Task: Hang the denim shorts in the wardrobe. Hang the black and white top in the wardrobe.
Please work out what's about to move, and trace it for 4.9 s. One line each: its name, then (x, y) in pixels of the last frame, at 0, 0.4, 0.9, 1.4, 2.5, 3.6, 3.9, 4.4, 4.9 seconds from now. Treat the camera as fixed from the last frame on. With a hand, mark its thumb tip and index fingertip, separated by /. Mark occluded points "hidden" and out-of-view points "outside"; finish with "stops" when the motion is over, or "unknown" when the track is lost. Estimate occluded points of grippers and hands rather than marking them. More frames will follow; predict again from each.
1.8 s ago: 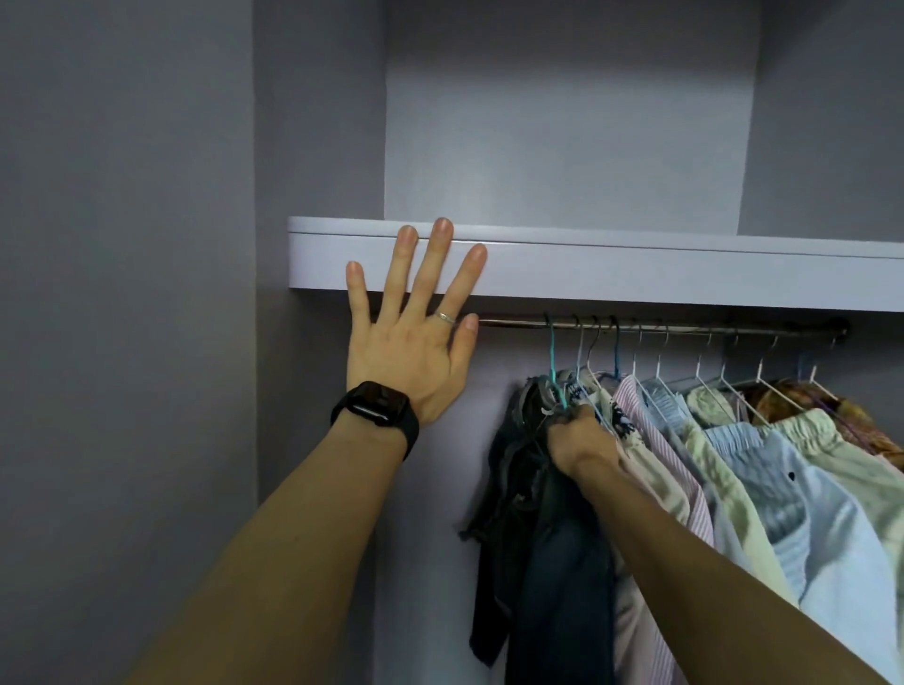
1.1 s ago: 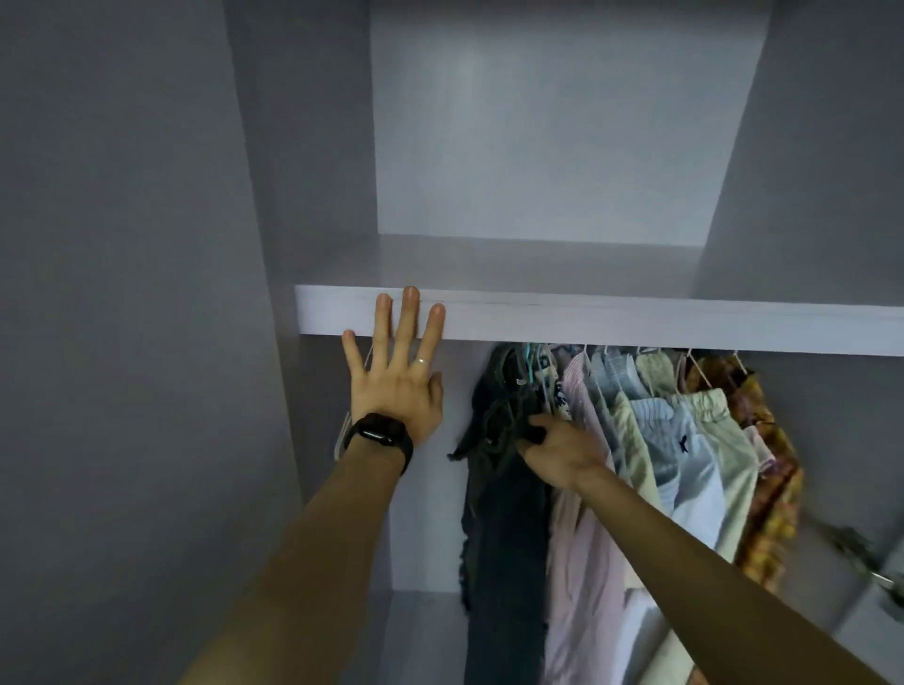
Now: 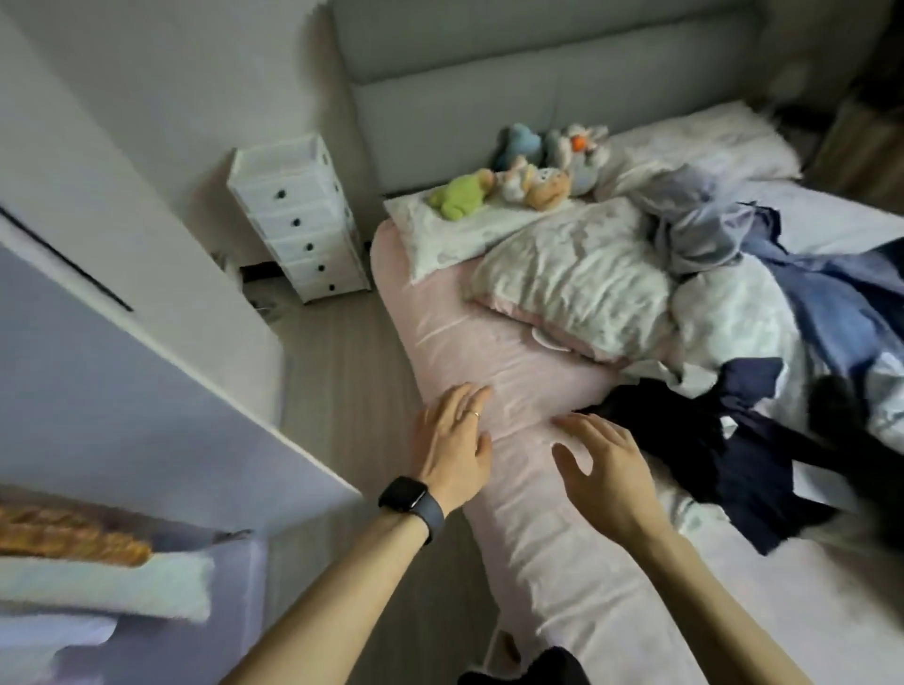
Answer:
black top with white collar: (749, 445) (749, 445) (749, 445) (725, 430) (565, 292) outside outside outside outside
left hand: (483, 436)/(486, 388) (591, 409)/(601, 376) (578, 390)/(579, 371) (551, 410)/(562, 394) (523, 186)/(573, 133) outside outside outside unknown
right hand: (556, 455)/(553, 428) (716, 461)/(725, 433) (687, 403)/(708, 394) (707, 377)/(703, 378) (596, 206)/(596, 176) outside outside outside outside

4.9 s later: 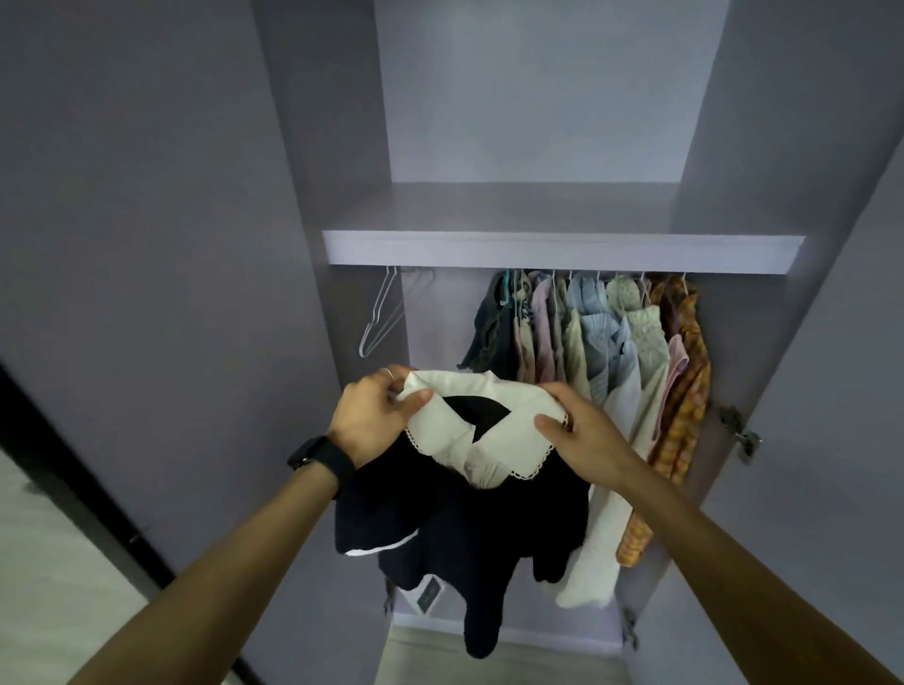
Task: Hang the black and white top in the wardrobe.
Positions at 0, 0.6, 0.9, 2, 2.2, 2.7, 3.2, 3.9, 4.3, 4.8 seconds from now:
black top with white collar: (466, 501) (425, 511) (423, 480) (352, 448) (350, 447) (347, 453) (385, 484) (469, 561) (504, 537) (511, 531)
white wire hanger: (381, 316) (381, 316) (381, 316) (381, 311) (381, 308) (421, 304) (460, 378) (530, 476) (569, 420) (586, 373)
left hand: (427, 390)/(416, 381) (420, 425)/(424, 410) (404, 401)/(395, 385) (347, 378)/(345, 351) (347, 378)/(345, 351) (342, 379)/(342, 356) (403, 424)/(391, 416) (477, 477)/(481, 459) (491, 470)/(506, 432) (488, 414)/(496, 401)
right hand: (536, 416)/(529, 395) (449, 424)/(433, 416) (435, 413)/(426, 392) (368, 333)/(367, 338) (369, 328)/(367, 335) (411, 306)/(416, 313) (509, 417)/(517, 445) (562, 463)/(553, 473) (607, 396)/(593, 411) (642, 368)/(645, 398)

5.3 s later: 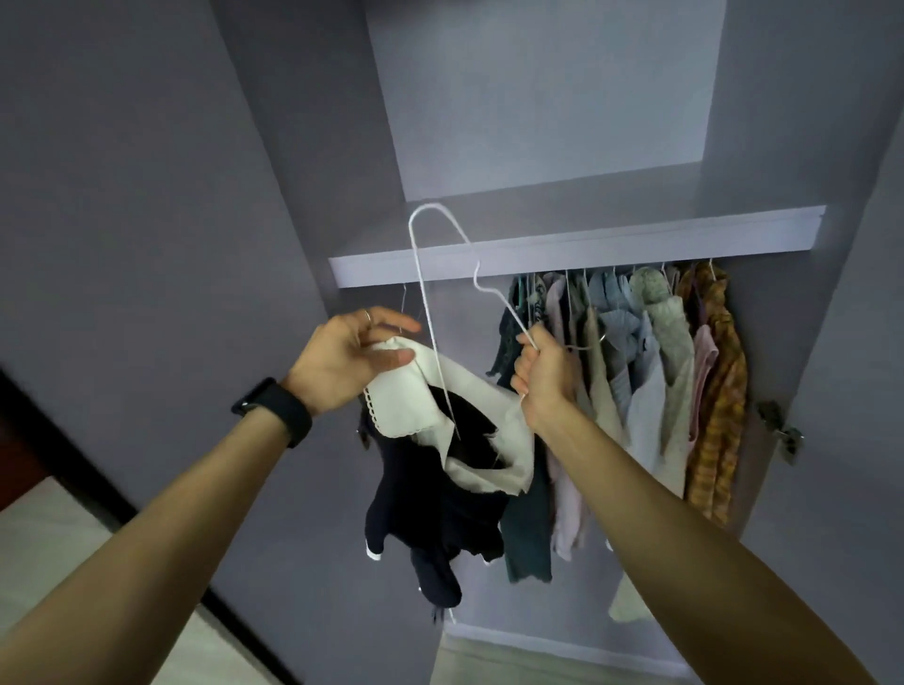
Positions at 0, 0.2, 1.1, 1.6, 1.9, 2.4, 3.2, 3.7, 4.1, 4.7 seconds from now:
black top with white collar: (441, 473) (423, 472) (511, 431) (528, 419) (536, 424) (530, 421) (569, 474) (575, 465) (521, 499) (486, 493)
white wire hanger: (487, 339) (453, 371) (528, 346) (554, 344) (541, 340) (539, 345) (560, 360) (562, 380) (539, 398) (480, 383)
left hand: (412, 353)/(416, 332) (364, 338)/(367, 315) (403, 316)/(414, 308) (401, 298)/(427, 298) (407, 318)/(417, 317) (426, 328)/(436, 326) (499, 364)/(484, 374) (461, 402)/(459, 419) (518, 399)/(514, 405) (476, 380)/(470, 390)
right hand: (522, 335)/(519, 345) (492, 372)/(506, 395) (585, 345)/(600, 374) (592, 333)/(604, 364) (597, 330)/(609, 363) (592, 335)/(597, 366) (563, 315)/(591, 350) (567, 344)/(582, 375) (542, 369)/(550, 393) (576, 397)/(574, 405)

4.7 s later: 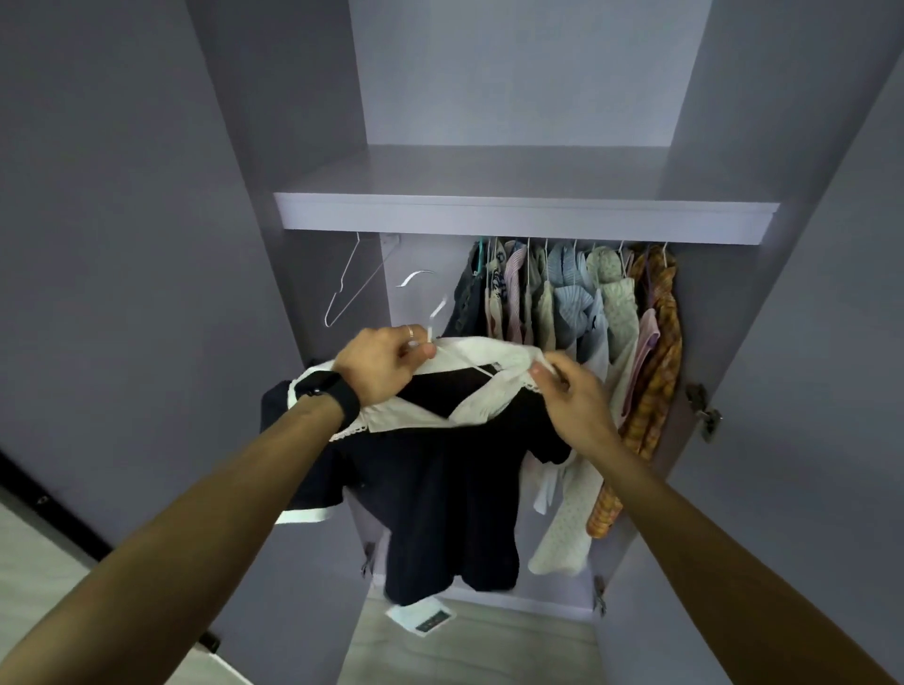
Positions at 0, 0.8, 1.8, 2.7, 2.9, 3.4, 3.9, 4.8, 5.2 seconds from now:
black top with white collar: (431, 459) (441, 455) (412, 461) (457, 482) (442, 470) (437, 419) (425, 376) (424, 335) (423, 320)
white wire hanger: (435, 346) (431, 366) (394, 369) (441, 384) (426, 369) (418, 305) (425, 299) (431, 256) (431, 248)
left hand: (431, 343)/(424, 353) (443, 352)/(438, 365) (405, 356)/(401, 372) (452, 372)/(446, 375) (431, 364)/(433, 335) (351, 252)/(351, 195) (371, 230)/(357, 187) stops
right hand: (530, 369)/(527, 376) (535, 361)/(526, 365) (556, 410)/(552, 400) (496, 419)/(507, 424) (481, 405)/(491, 410) (438, 347)/(449, 348) (433, 319)/(439, 324) (431, 317)/(446, 280) (414, 359)/(428, 322)

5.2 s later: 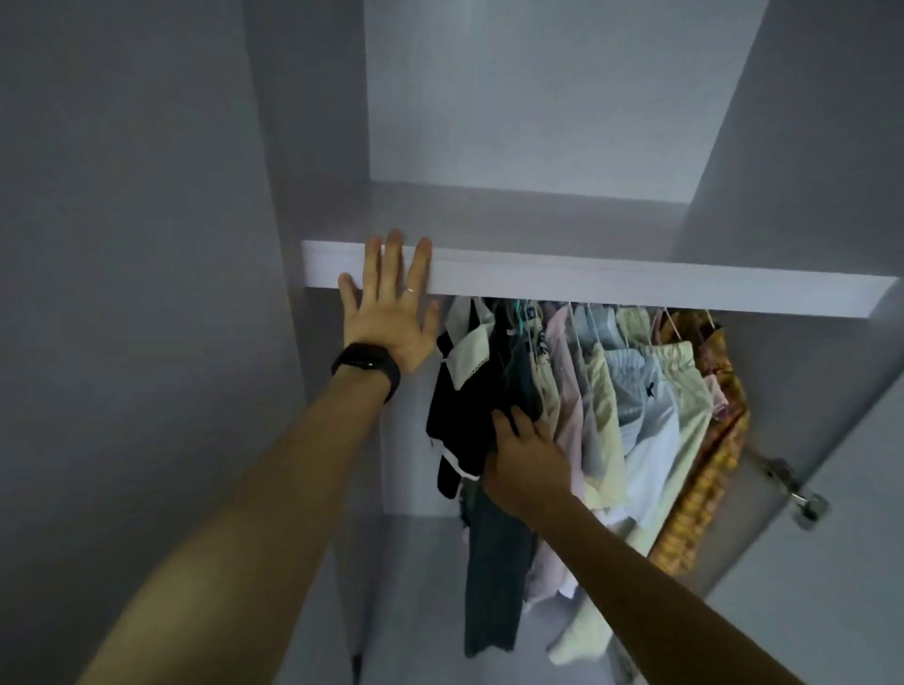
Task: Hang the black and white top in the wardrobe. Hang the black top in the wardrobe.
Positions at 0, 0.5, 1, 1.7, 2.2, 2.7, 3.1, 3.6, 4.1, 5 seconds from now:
left hand: (434, 298)/(420, 242) (678, 652)/(689, 609) outside unknown
right hand: (487, 461)/(496, 408) outside unknown

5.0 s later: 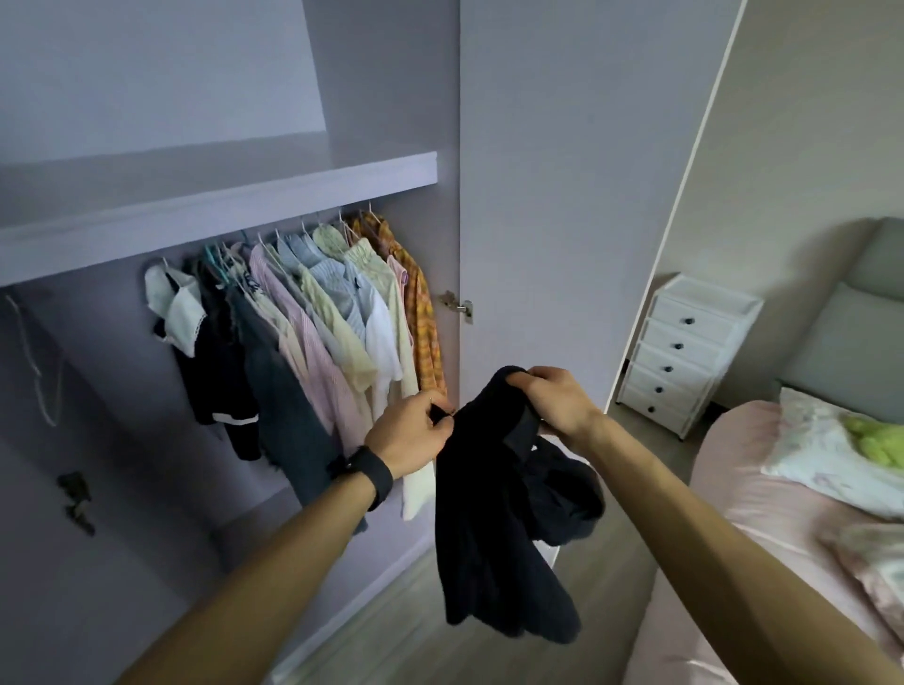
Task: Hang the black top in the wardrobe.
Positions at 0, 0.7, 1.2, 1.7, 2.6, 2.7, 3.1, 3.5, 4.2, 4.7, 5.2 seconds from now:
plain black top: (506, 508) (443, 465) (486, 457) (479, 473) (375, 489) (352, 492) (307, 458) (188, 469) (85, 546) (85, 546) (188, 537)
white wire hanger: (40, 367) (40, 367) (40, 367) (40, 367) (40, 367) (40, 367) (40, 367) (40, 367) (43, 351) (122, 324) (241, 387)
left hand: (449, 420)/(452, 411) (467, 361)/(452, 332) (364, 455)/(389, 444) (421, 432)/(415, 429) (312, 422)/(318, 412) (288, 427)/(299, 413) (227, 428)/(213, 417) (55, 436)/(30, 400) outside outside (156, 437)/(151, 444)
right hand: (508, 377)/(510, 393) (491, 463)/(489, 448) (508, 342)/(501, 341) (509, 351)/(502, 347) (430, 383)/(407, 383) (401, 385)/(380, 381) (327, 363)/(312, 354) (220, 378)/(209, 375) (39, 398)/(66, 387) (118, 319)/(128, 336) (303, 384)/(325, 403)

